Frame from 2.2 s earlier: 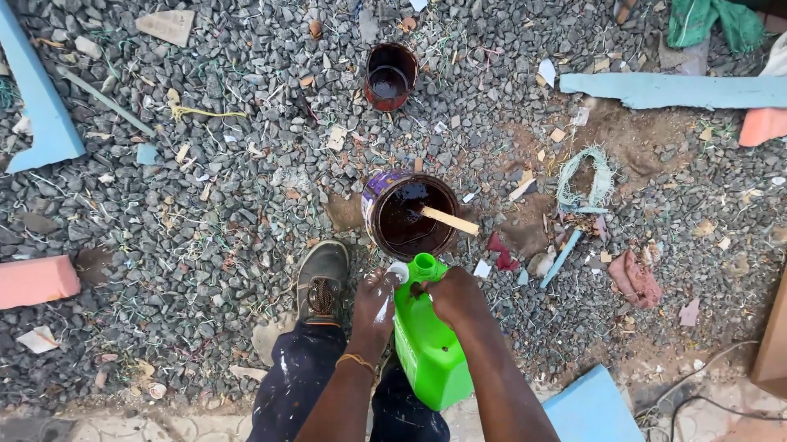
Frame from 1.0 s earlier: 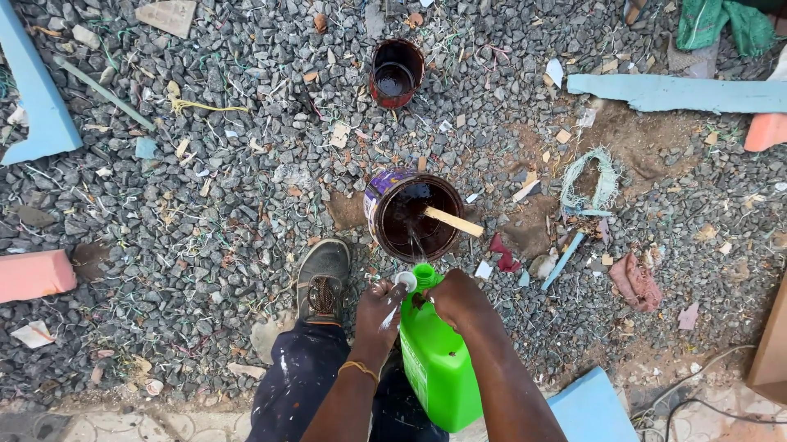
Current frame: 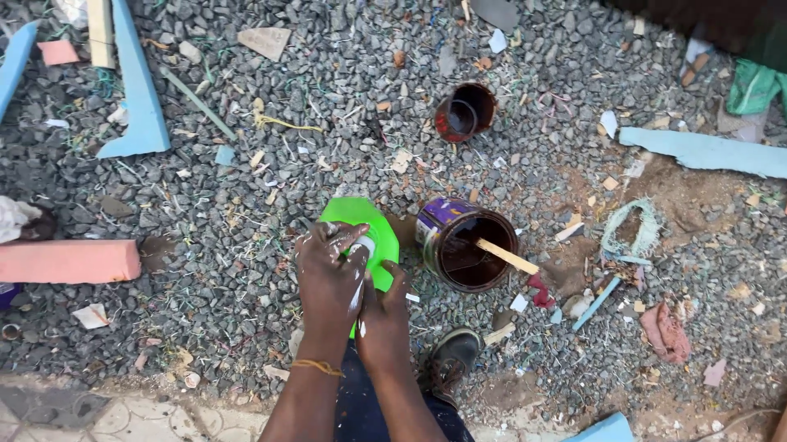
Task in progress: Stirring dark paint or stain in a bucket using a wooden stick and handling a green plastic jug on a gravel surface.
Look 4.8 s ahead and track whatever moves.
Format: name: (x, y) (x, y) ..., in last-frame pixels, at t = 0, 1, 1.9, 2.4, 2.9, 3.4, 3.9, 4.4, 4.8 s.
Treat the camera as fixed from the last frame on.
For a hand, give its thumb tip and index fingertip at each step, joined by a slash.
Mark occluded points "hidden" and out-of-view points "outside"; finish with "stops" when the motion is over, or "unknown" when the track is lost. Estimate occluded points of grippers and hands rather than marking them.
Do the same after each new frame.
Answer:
green plastic jug: (357, 246) (326, 255) (371, 248) stops
white jug cap: (362, 248) (318, 241) (372, 223) stops
wooden stirring stick: (504, 254) (504, 254) (490, 246) (498, 261) (470, 281) (475, 257) (504, 266) (502, 281) (491, 253)
left hand: (361, 254)/(353, 234) (326, 255)/(316, 235) (473, 289)/(452, 272) (459, 288)/(456, 274) (458, 285)/(455, 268) (462, 284)/(456, 267) (446, 283)/(456, 271) stops
right hand: (367, 280)/(380, 266) (362, 249)/(357, 278) (495, 246)/(494, 232) (500, 259)/(499, 248) (483, 269)/(480, 272) (479, 255)/(476, 241) (500, 259)/(500, 247) (501, 282)/(502, 270) (495, 254)/(494, 242)

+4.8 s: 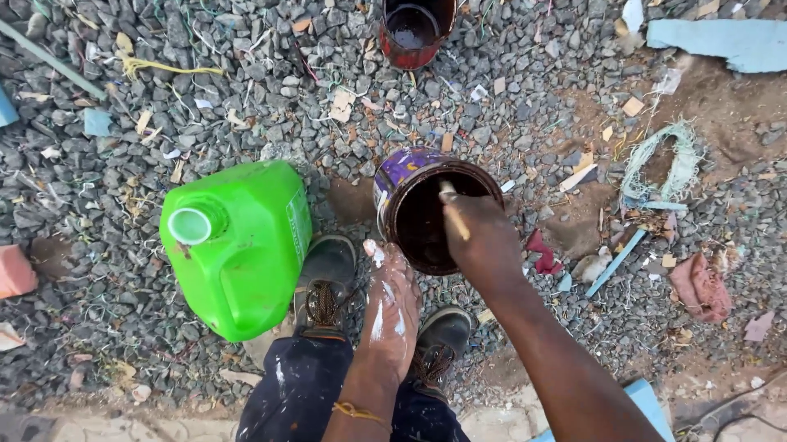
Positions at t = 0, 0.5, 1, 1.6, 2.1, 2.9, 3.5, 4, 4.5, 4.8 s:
wooden stirring stick: (454, 214) (450, 247) (451, 248) (433, 223) (478, 226) (429, 250) (437, 254) (474, 207) (464, 271) (438, 288)
left hand: (384, 269)/(398, 249) (379, 265)/(392, 245) (383, 268)/(394, 248) (389, 293)/(389, 252) (384, 298)/(384, 246) (383, 263)/(395, 246) (383, 269)/(391, 245) (385, 274)/(396, 252) (391, 273)/(388, 252) (371, 266)/(392, 249)
right hand: (447, 224)/(445, 208) (448, 241)/(448, 224) (437, 251)/(435, 235) (422, 230)/(419, 217) (459, 226)/(461, 206) (421, 248)/(419, 230) (436, 246)/(433, 231) (459, 212)/(458, 195) (452, 291)/(463, 251) (432, 332)/(433, 296)

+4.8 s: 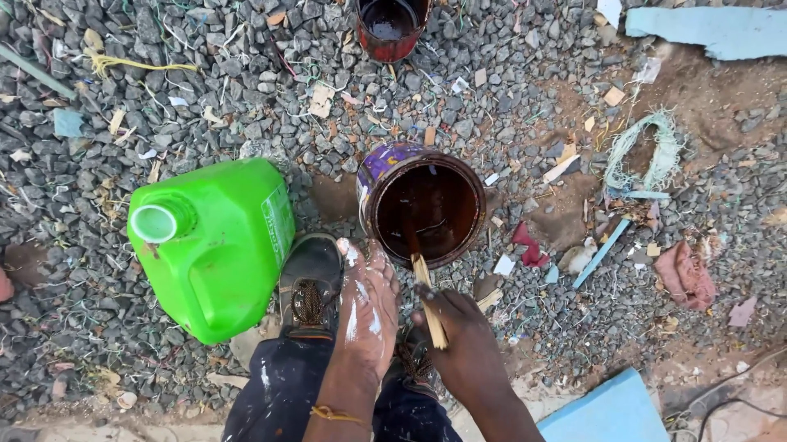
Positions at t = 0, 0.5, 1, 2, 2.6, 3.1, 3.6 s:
wooden stirring stick: (422, 280) (443, 280) (433, 290) (447, 303) (434, 262) (462, 323) (448, 305)
left hand: (355, 260)/(380, 243) (355, 264)/(368, 245) (349, 272)/(383, 262) (365, 275)/(391, 260) (377, 287)/(385, 256) (359, 275)/(394, 263) (356, 274)/(386, 259)
right hand: (420, 325)/(420, 289) (447, 347)/(437, 312) (462, 359)/(450, 318) (477, 373)/(470, 339) (458, 323)/(452, 304) (470, 374)/(473, 352) (470, 336)/(454, 349)

